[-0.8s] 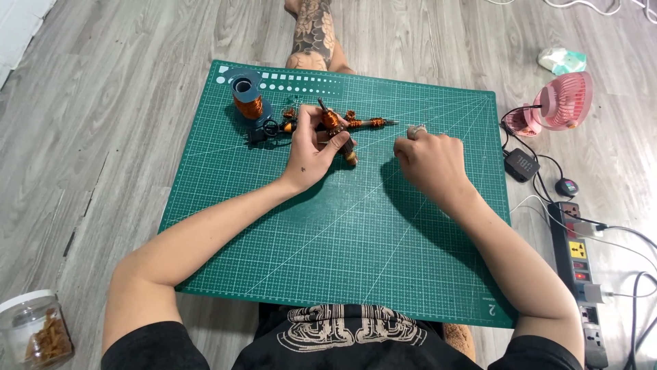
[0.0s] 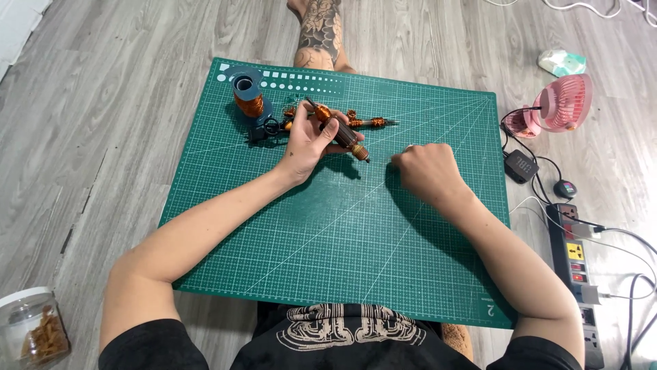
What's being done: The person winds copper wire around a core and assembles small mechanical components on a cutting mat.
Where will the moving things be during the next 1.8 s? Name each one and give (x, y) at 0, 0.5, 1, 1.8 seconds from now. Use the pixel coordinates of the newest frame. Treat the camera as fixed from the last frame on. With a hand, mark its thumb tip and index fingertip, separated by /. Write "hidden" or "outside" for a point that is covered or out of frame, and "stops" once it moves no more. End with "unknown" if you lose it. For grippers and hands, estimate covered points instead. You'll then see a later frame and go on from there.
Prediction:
right hand: (408, 158)/(403, 167) (359, 178)/(360, 166) (387, 155)/(379, 152) (401, 166)/(394, 166)

